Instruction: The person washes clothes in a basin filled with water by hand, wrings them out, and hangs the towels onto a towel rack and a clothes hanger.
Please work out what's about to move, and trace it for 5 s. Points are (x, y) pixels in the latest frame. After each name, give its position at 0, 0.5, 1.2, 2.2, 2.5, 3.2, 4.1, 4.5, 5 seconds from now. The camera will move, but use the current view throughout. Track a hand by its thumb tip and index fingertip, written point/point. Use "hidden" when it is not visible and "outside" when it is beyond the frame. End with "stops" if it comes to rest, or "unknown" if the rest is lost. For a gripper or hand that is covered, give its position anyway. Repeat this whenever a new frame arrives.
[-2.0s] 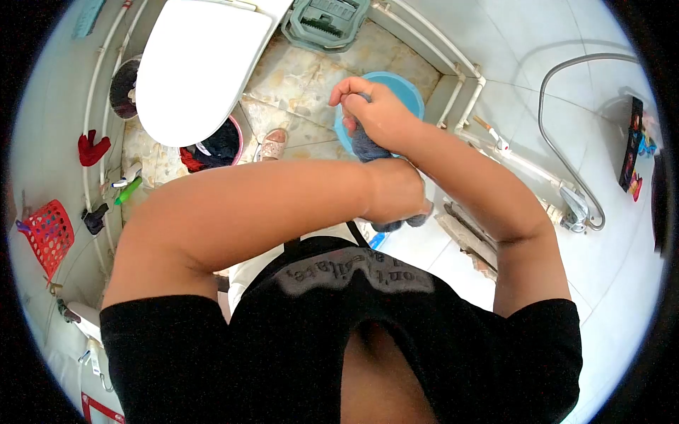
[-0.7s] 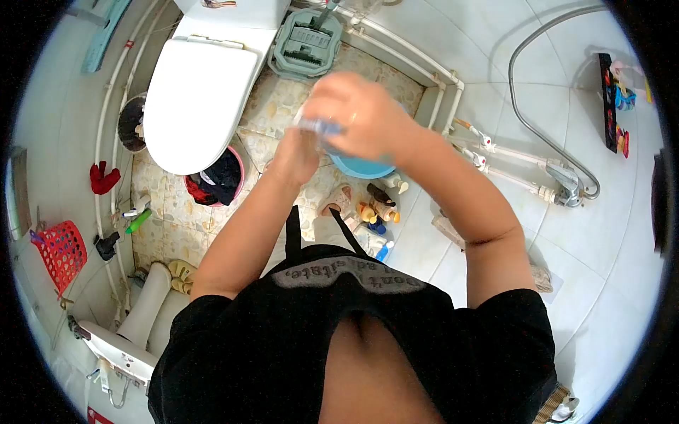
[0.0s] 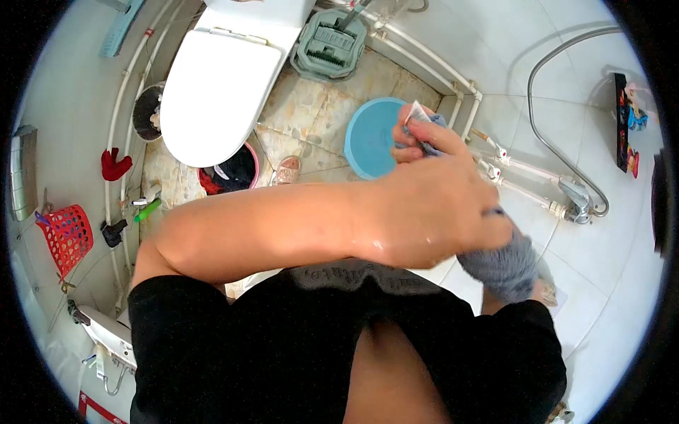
blue-grey towel: (493, 254) (371, 177) (393, 143) hidden hidden hidden hidden hidden hidden
left hand: (464, 226)/(482, 222) (392, 232)/(396, 227) (315, 158)/(331, 132) unknown
right hand: (417, 125)/(408, 118) (344, 149)/(341, 147) (456, 152)/(450, 88) unknown

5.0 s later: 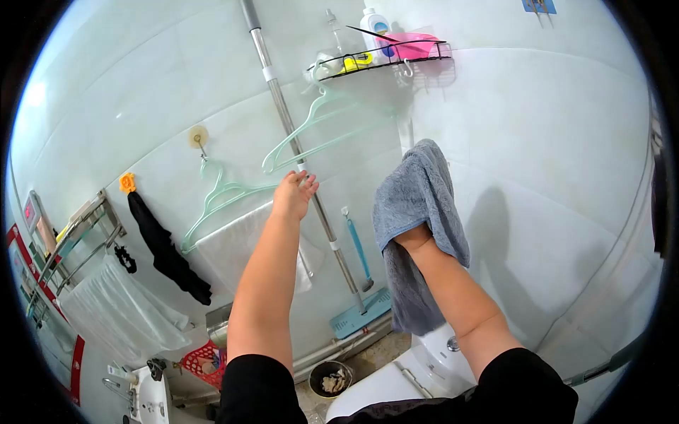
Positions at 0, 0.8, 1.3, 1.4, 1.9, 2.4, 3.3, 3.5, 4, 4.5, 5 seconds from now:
blue-grey towel: (416, 207) (352, 189) (352, 197) (358, 201) (370, 205) (357, 191) (346, 188) (350, 199) (331, 197) (342, 205) (344, 211)
mint green plastic hanger: (324, 129) (323, 108) (327, 110) (325, 110) (334, 116) (331, 117) (331, 117) (331, 117) (331, 117) (331, 117) (316, 119)
left hand: (298, 175)/(297, 170) (289, 151)/(306, 148) (310, 164)/(305, 136) (305, 160)/(301, 128) (327, 144)/(323, 149) (321, 161)/(327, 158) (313, 165)/(311, 171) (282, 158)/(285, 162) (277, 160)/(286, 163) (285, 171)/(291, 173) (276, 158)/(284, 170)
right hand: (380, 194)/(377, 185) (326, 125)/(327, 115) (316, 156)/(321, 158) (318, 157)/(322, 160) (338, 138)/(341, 135) (374, 144)/(373, 148) (371, 121)/(372, 125) (389, 111)/(394, 112) (376, 156)/(386, 156) (336, 160)/(336, 155) (301, 145)/(299, 147)

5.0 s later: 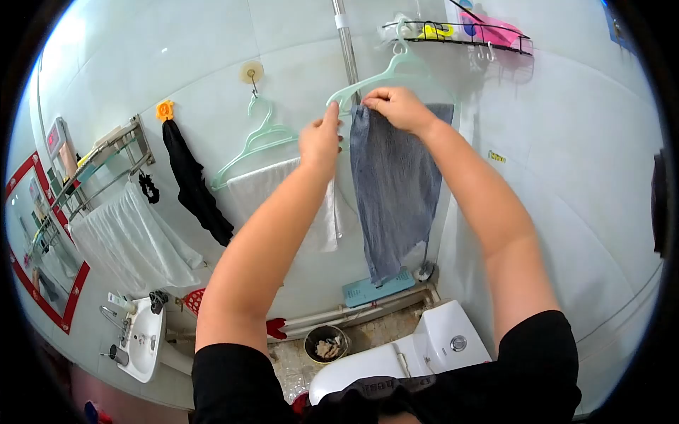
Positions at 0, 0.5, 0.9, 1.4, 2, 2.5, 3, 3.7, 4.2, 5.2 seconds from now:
blue-grey towel: (393, 180) (391, 169) (427, 196) (406, 186) (405, 177) stops
mint green plastic hanger: (393, 76) (396, 77) (407, 84) stops
left hand: (340, 108)/(345, 122) (335, 102)/(343, 106) (365, 116)/(369, 120) (383, 125)/(366, 108) (319, 154)/(318, 149) (309, 333)/(317, 330) (180, 386)/(180, 383) unknown
right hand: (368, 100)/(365, 102) (368, 91)/(369, 89) (399, 120)/(401, 116) (391, 120)/(376, 103) (453, 184)/(448, 176) (426, 303)/(420, 301) unknown

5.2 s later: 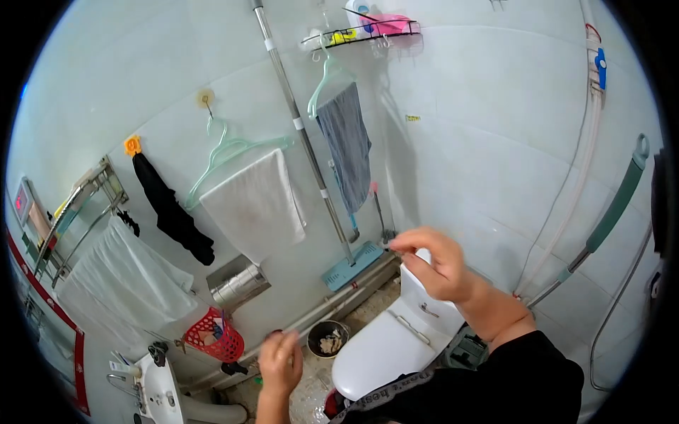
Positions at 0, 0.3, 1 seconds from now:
left hand: (293, 349)/(294, 336) (312, 376)/(309, 369) (329, 381)/(325, 376)
right hand: (407, 259)/(399, 245) (353, 104)/(348, 101) (307, 77)/(306, 85)

